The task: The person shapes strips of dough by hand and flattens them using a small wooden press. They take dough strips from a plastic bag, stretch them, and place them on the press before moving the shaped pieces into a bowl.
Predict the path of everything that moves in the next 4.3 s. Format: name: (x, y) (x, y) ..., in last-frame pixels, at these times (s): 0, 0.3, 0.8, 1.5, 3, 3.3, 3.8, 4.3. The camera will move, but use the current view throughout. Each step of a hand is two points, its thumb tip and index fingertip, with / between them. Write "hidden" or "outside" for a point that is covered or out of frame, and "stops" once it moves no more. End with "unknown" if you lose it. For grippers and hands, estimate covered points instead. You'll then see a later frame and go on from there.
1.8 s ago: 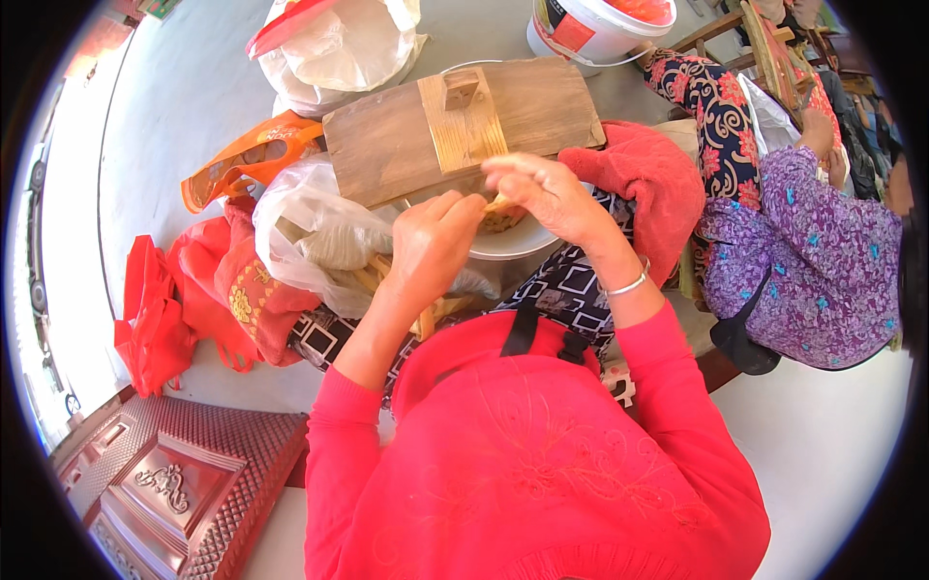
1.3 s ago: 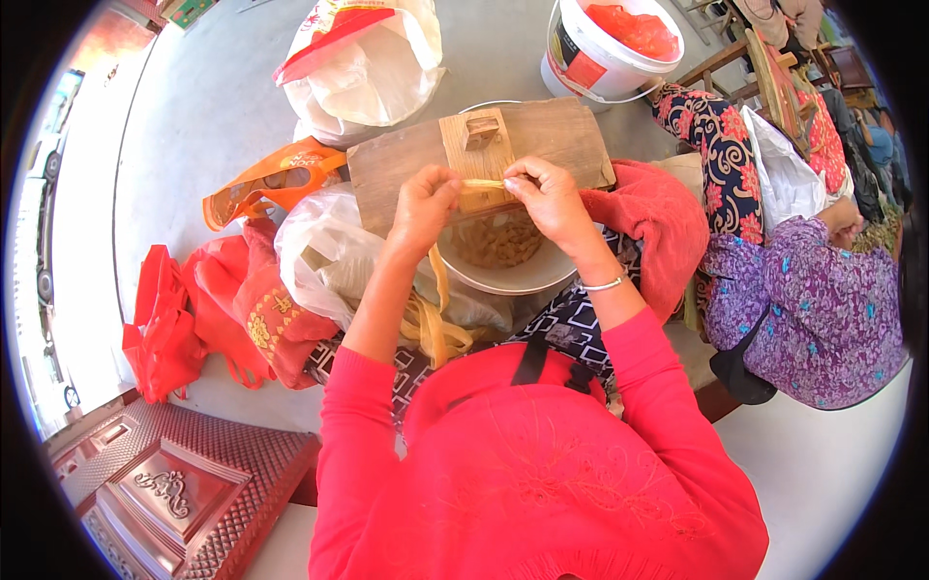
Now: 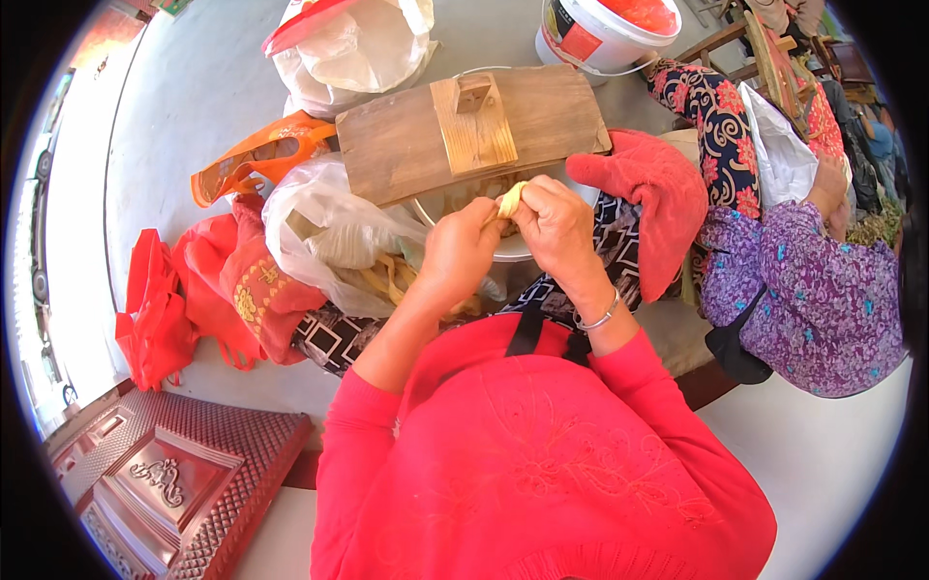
long yellow dough strip: (509, 200) (514, 229) (502, 223) (495, 241) (465, 151) (443, 157) (476, 240) (509, 188)
left hand: (505, 220)/(504, 219) (508, 241)/(508, 211) (485, 226)/(494, 239) (469, 244)/(466, 241) (441, 146)/(442, 146) (430, 155)/(423, 156) (461, 193)/(465, 201) (509, 214)/(516, 203)
right hand: (511, 198)/(509, 191) (516, 224)/(495, 226) (511, 215)/(508, 209) (515, 254)/(524, 247) (496, 144)/(495, 143) (512, 154)/(512, 149) (500, 250)/(508, 259) (511, 188)/(505, 176)

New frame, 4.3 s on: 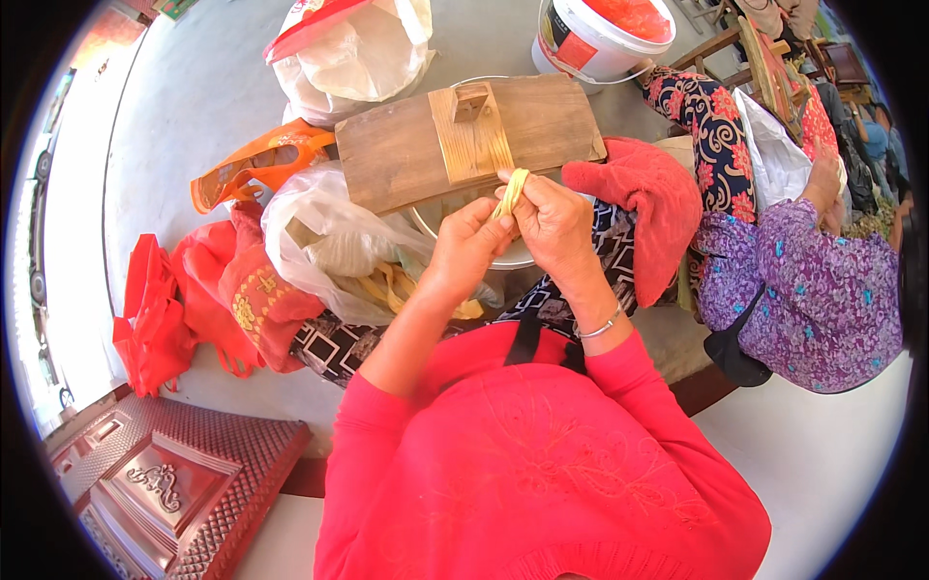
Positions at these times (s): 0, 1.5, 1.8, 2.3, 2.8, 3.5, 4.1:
long yellow dough strip: (509, 194) (495, 199) (472, 155) (474, 189) (510, 204) (495, 233) (472, 252)
left hand: (509, 220)/(516, 209) (477, 203)/(476, 201) (449, 153)/(452, 154) (482, 196)/(484, 206) (493, 217)/(511, 215) (482, 239)/(492, 212) (455, 233)/(467, 234)
right hand: (511, 194)/(505, 183) (513, 184)/(507, 185) (500, 148)/(498, 146) (481, 181)/(486, 180) (497, 206)/(479, 193) (492, 232)/(478, 244) (536, 192)/(527, 197)

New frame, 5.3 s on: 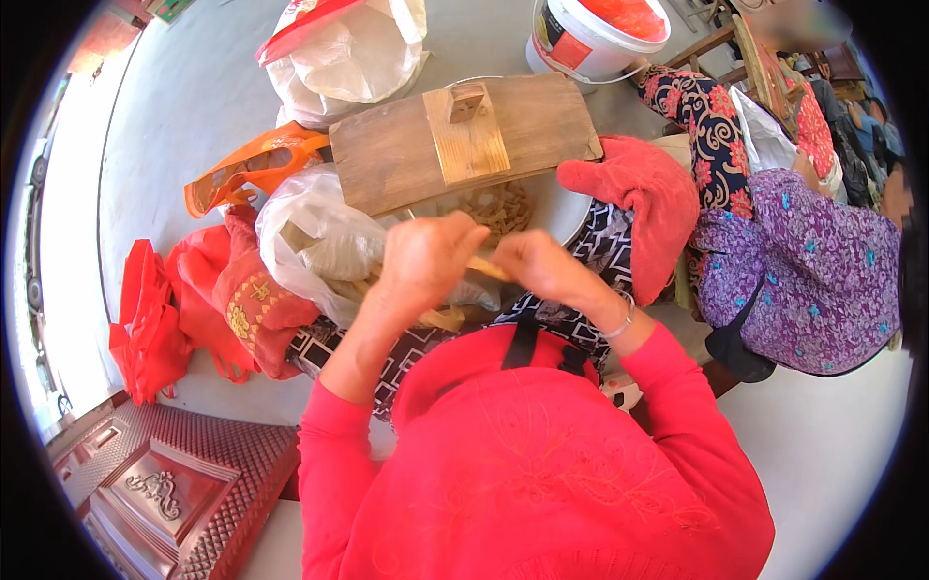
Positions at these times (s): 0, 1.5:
long yellow dough strip: (486, 268) (479, 242)
left hand: (479, 233)/(467, 233) (445, 246)/(448, 255)
right hand: (492, 260)/(501, 269) (513, 257)/(516, 251)

